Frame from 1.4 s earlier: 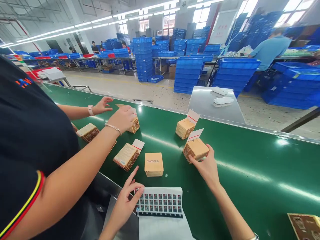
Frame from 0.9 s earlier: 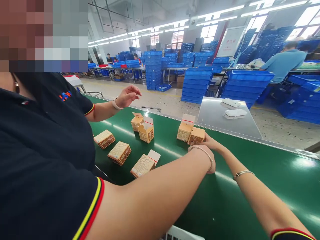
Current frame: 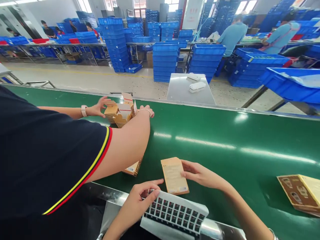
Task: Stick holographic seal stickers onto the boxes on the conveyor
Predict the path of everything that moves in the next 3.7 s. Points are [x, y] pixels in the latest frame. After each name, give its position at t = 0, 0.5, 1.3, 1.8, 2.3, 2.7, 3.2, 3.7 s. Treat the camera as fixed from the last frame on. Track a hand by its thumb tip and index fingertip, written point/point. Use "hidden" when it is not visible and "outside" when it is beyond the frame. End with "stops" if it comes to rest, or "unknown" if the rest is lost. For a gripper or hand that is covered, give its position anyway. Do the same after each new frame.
holographic sticker sheet: [174, 213] [200, 211] [228, 225] [242, 227] [249, 222] [231, 217] [221, 231] [181, 221]
tan and brown printed box: [174, 175] [190, 166] [212, 168] [228, 168] [260, 175] stops
left hand: [161, 189]/[161, 198] [189, 188]/[184, 195] [208, 197]/[209, 205] [223, 197]/[224, 205] [232, 196]/[232, 206] [221, 197]/[222, 205] [208, 202]/[209, 210] [156, 202]/[155, 206]
right hand: [179, 173]/[170, 164] [193, 186]/[189, 183] [220, 162]/[217, 168] [227, 165]/[228, 171] [247, 168]/[243, 167] [222, 192]/[217, 188] [209, 200]/[205, 202] [190, 165]/[187, 167]

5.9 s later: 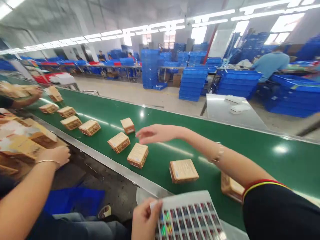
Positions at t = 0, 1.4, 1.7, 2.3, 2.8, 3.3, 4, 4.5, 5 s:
holographic sticker sheet: [189, 219] outside [284, 228] [267, 225] [277, 219] [236, 205] [200, 198] [201, 203] [220, 205]
left hand: [164, 195]/[160, 213] outside [292, 211]/[286, 215] [273, 216]/[267, 216] [284, 205]/[277, 211] [239, 192]/[235, 197] [203, 194]/[198, 195] [203, 198]/[198, 197] [223, 196]/[222, 201]
right hand: [146, 148]/[140, 143] outside outside [289, 180]/[284, 183] [293, 185]/[292, 181] [253, 192]/[247, 192] [227, 162]/[225, 165] [225, 166]/[224, 170] [234, 170]/[237, 168]

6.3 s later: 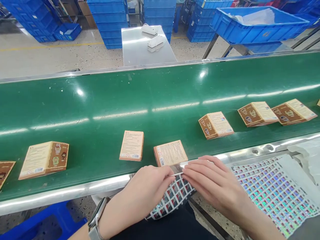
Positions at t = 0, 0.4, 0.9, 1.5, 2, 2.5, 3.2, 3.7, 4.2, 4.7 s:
holographic sticker sheet: [173, 196] [163, 197] [164, 185] [165, 177] [188, 169] [210, 165] [198, 173] [202, 174] [205, 169] [187, 174]
tan and brown printed box: [170, 154] [170, 154] [159, 141] [156, 134] [180, 128] [251, 127] stops
left hand: [173, 177]/[169, 190] [164, 179]/[161, 190] [158, 175]/[155, 181] [162, 169]/[160, 173] [183, 164]/[181, 169] [202, 157]/[198, 159] [192, 166]/[189, 169] [197, 164]/[196, 169] [199, 159]/[197, 161] [186, 160]/[185, 168]
right hand: [191, 178]/[182, 176] [202, 171]/[203, 164] [164, 143]/[167, 117] [166, 129]/[166, 133] [186, 122]/[192, 118] [212, 150]/[207, 147] [202, 125]/[201, 129] [203, 125]/[206, 128] [206, 143]/[203, 139] [195, 156]/[193, 158]

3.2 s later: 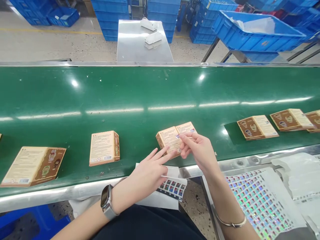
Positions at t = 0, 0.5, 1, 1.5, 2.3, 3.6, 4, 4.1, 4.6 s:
holographic sticker sheet: [171, 186] [175, 187] [174, 185] [154, 190] [154, 194] [124, 207] [117, 213] [121, 209] [139, 198]
left hand: [166, 177]/[163, 181] [172, 175]/[171, 181] [170, 173]/[169, 174] [156, 173]/[155, 181] [148, 184]/[145, 188] [125, 191]/[125, 202] [120, 194]/[119, 205] [121, 194]/[120, 205] [138, 185]/[136, 196]
right hand: [181, 135]/[180, 138] [183, 134]/[186, 137] [179, 157]/[178, 151] [165, 170]/[163, 173] [161, 137]/[160, 138] [135, 193]/[132, 189] [125, 196]/[119, 197] [127, 194]/[122, 198] [146, 184]/[141, 184]

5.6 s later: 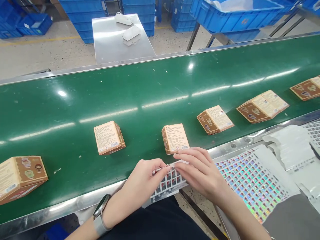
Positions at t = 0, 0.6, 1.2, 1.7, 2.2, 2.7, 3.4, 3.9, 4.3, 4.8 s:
holographic sticker sheet: [169, 182] [181, 183] [190, 173] [158, 176] [165, 164] [171, 165] [120, 191] [115, 191] [121, 204] [132, 204]
left hand: [169, 166]/[167, 179] [183, 172]/[177, 178] [186, 161]/[182, 167] [157, 161]/[155, 171] [154, 155]/[153, 160] [162, 152]/[162, 158] [114, 177]/[118, 186] [105, 190]/[107, 195] [114, 190]/[114, 196] [124, 193]/[126, 196]
right hand: [179, 169]/[173, 169] [190, 130]/[189, 133] [199, 129]/[202, 119] [169, 161]/[163, 162] [161, 120]/[160, 122] [162, 118]/[167, 115] [120, 176]/[117, 177] [106, 156]/[113, 158] [110, 148]/[120, 148] [123, 140]/[134, 133]

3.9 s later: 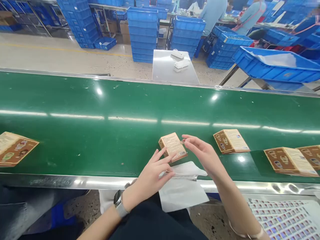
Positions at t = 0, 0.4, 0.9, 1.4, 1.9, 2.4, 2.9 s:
holographic sticker sheet: [182, 176] [185, 190] [200, 192] [170, 202] [127, 239] [152, 203] [58, 208]
left hand: [174, 172]/[172, 177] [178, 176]/[176, 181] [191, 180]/[191, 185] [148, 199]/[154, 201] [121, 214]/[121, 236] [133, 195]/[130, 210] [32, 196]/[39, 202]
right hand: [185, 144]/[183, 148] [181, 140]/[181, 144] [192, 137]/[194, 136] unknown

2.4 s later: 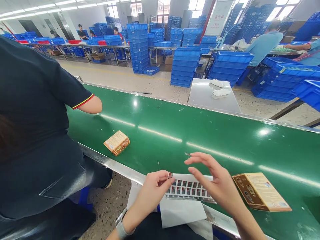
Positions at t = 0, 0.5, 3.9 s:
holographic sticker sheet: [189, 189] [124, 168] hidden
left hand: [175, 177]/[171, 188] [116, 154]/[116, 160] [150, 183]/[151, 177]

